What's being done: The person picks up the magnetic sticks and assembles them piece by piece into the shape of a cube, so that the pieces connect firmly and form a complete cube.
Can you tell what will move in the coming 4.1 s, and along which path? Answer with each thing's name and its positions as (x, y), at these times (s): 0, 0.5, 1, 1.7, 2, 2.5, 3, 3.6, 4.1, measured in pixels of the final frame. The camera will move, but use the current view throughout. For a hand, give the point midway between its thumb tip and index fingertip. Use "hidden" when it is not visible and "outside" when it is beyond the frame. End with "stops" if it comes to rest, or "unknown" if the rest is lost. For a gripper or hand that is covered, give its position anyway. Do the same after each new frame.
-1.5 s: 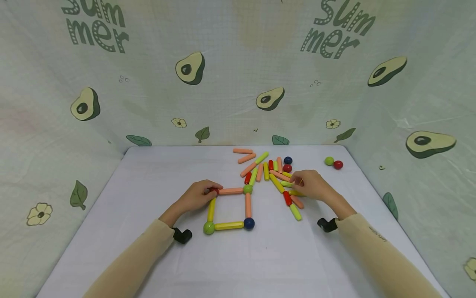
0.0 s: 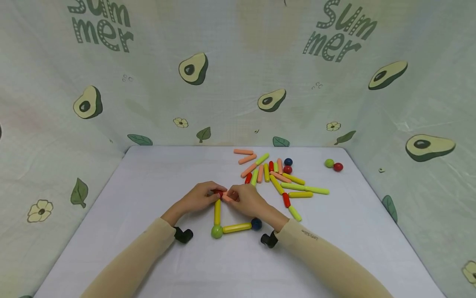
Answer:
yellow magnetic stick: (277, 185) (277, 185) (277, 185) (276, 184) (272, 183) (248, 208) (244, 208) (245, 207) (247, 198)
right hand: (228, 201) (230, 205) (249, 198) (278, 185) (272, 185) (250, 212) (246, 212) (246, 210) (248, 202)

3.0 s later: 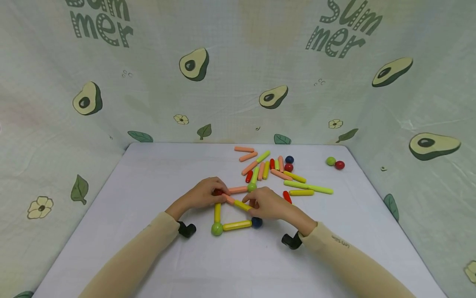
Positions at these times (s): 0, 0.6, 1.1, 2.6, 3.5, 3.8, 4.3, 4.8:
yellow magnetic stick: (245, 206) (246, 205) (248, 197) (241, 206) (239, 205) stops
left hand: (230, 200) (229, 200) (229, 200) (228, 199) (225, 194) (223, 196) (219, 227) (221, 226)
right hand: (246, 210) (247, 208) (249, 200) (242, 211) (238, 207) stops

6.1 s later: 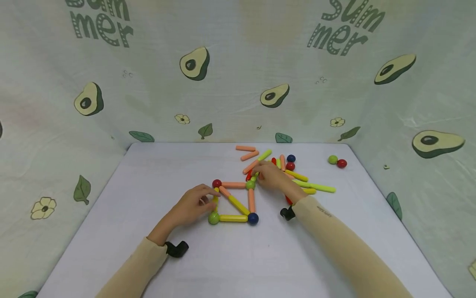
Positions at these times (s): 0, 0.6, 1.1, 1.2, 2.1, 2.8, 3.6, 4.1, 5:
lime green magnetic stick: (254, 176) (255, 177) (255, 174) (255, 174) (256, 167) (253, 171) (254, 177) (258, 177) (266, 185)
left hand: (218, 203) (217, 186) (214, 186) (214, 186) (217, 188) (219, 188) (218, 188) (220, 191) (220, 186)
right hand: (256, 178) (255, 182) (250, 178) (250, 178) (255, 170) (253, 168) (254, 174) (260, 170) (269, 183)

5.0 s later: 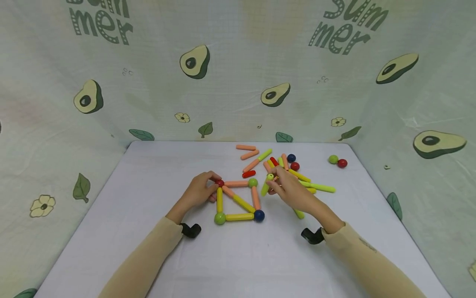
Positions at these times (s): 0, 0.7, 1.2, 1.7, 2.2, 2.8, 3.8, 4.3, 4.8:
square frame of magnetic sticks and balls: (238, 200) (235, 195) (233, 195) (232, 196) (234, 192) stops
short pink magnetic stick: (228, 191) (226, 186) (225, 185) (224, 186) (232, 180) stops
yellow magnetic stick: (244, 204) (241, 198) (239, 199) (237, 199) (234, 195) (234, 192) (233, 192) stops
lime green magnetic stick: (266, 185) (263, 194) (256, 199) (251, 201) (241, 203) (242, 203) (238, 202) (240, 199) (236, 201)
red magnetic ball: (295, 166) (295, 166) (295, 166) (295, 166) (295, 166) (295, 166) (286, 162) (252, 182) (242, 187)
left hand: (220, 185) (219, 179) (218, 179) (238, 216) (232, 210) (241, 213) (239, 212) (240, 210) (235, 211)
right hand: (269, 183) (265, 192) (258, 198) (251, 201) (241, 205) (261, 187) (287, 163) (253, 184) (243, 190)

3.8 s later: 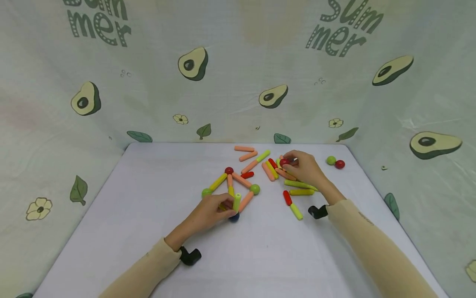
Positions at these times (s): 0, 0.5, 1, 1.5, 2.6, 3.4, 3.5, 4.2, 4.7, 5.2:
square frame of magnetic sticks and balls: (231, 191) (231, 192) (230, 192) (226, 191) (226, 191) (225, 195) stops
yellow magnetic stick: (231, 193) (231, 192) (229, 192) (224, 195) hidden (222, 199) (221, 200) stops
lime green magnetic stick: (237, 203) (239, 200) (234, 202) (223, 202) (220, 202) (210, 201) (208, 202) stops
red magnetic ball: (284, 163) (250, 183) (240, 188) (229, 193) (226, 188) (211, 185) (208, 186) stops
left hand: (237, 213) (238, 211) (233, 212) (222, 211) (225, 190) (210, 187) (208, 188) stops
right hand: (285, 164) (251, 186) (241, 191) (231, 196) (240, 193) (245, 211) (242, 214) (263, 170) (256, 170) (257, 174)

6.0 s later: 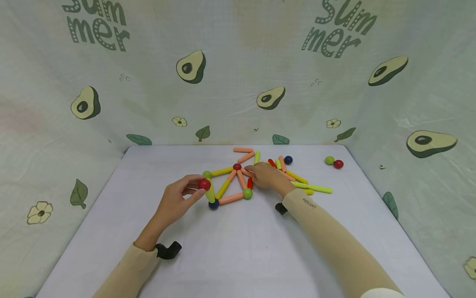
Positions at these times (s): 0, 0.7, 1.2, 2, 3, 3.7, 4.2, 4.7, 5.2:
long pink magnetic stick: (248, 173) (253, 168) (235, 173) (227, 177) (231, 175) (229, 175) (228, 176) (220, 175) (220, 175)
dark blue magnetic ball: (288, 160) (288, 160) (288, 160) (288, 160) (288, 160) (267, 161) (249, 172) (240, 175) (241, 172)
left hand: (204, 187) (206, 183) (210, 180) (219, 181) (220, 180) (219, 180) (219, 180) (210, 178) (225, 176)
right hand: (249, 174) (252, 168) (240, 177) (233, 179) (292, 162) (269, 164) (249, 176) (241, 179) (240, 174)

